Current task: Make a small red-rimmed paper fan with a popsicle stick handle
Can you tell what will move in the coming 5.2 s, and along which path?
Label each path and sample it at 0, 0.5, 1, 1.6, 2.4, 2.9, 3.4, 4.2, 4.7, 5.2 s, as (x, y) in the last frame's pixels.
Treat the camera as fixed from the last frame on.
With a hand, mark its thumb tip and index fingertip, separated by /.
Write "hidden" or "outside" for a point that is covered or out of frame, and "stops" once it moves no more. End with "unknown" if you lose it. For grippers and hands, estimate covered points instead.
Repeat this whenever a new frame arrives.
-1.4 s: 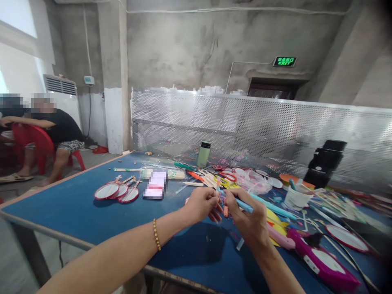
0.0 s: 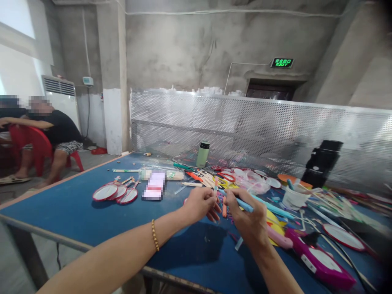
wooden popsicle stick: (216, 189) (216, 189) (215, 189) (216, 188) (201, 171) (207, 181) (210, 186) stops
light blue marker: (239, 202) (236, 202) (235, 203) (232, 203) (229, 199) (216, 203) (219, 206) stops
purple marker: hidden hidden hidden hidden hidden hidden hidden (230, 189) (260, 183) (243, 200)
left hand: (218, 201)/(218, 203) (218, 200)/(218, 204) (217, 199)/(218, 203) (218, 201)/(218, 204) (204, 182)/(206, 183) (210, 191)/(210, 196) (212, 196)/(212, 200) (211, 198)/(213, 198) (214, 196)/(212, 194) (218, 194)/(215, 199)
right hand: (227, 193)/(226, 200) (226, 193)/(225, 200) (226, 193)/(224, 200) (225, 193)/(222, 199) (225, 196)/(220, 190) (221, 200)/(215, 201) (233, 204)/(233, 210) (236, 186)/(230, 181) (248, 176)/(248, 177) (232, 189)/(230, 195)

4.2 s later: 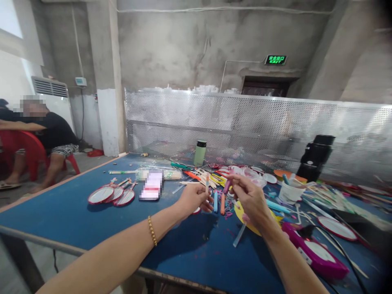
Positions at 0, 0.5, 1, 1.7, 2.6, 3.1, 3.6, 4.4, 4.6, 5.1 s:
purple marker: (227, 186) (256, 180) (240, 197) (233, 199) stops
left hand: (209, 196)/(210, 196) (212, 194)/(210, 192) (215, 192)/(212, 197) (219, 194)/(214, 199) (219, 194)/(214, 199) stops
right hand: (233, 183)/(227, 179) (244, 173)/(244, 174) (229, 187)/(227, 193) (223, 190)/(222, 196) stops

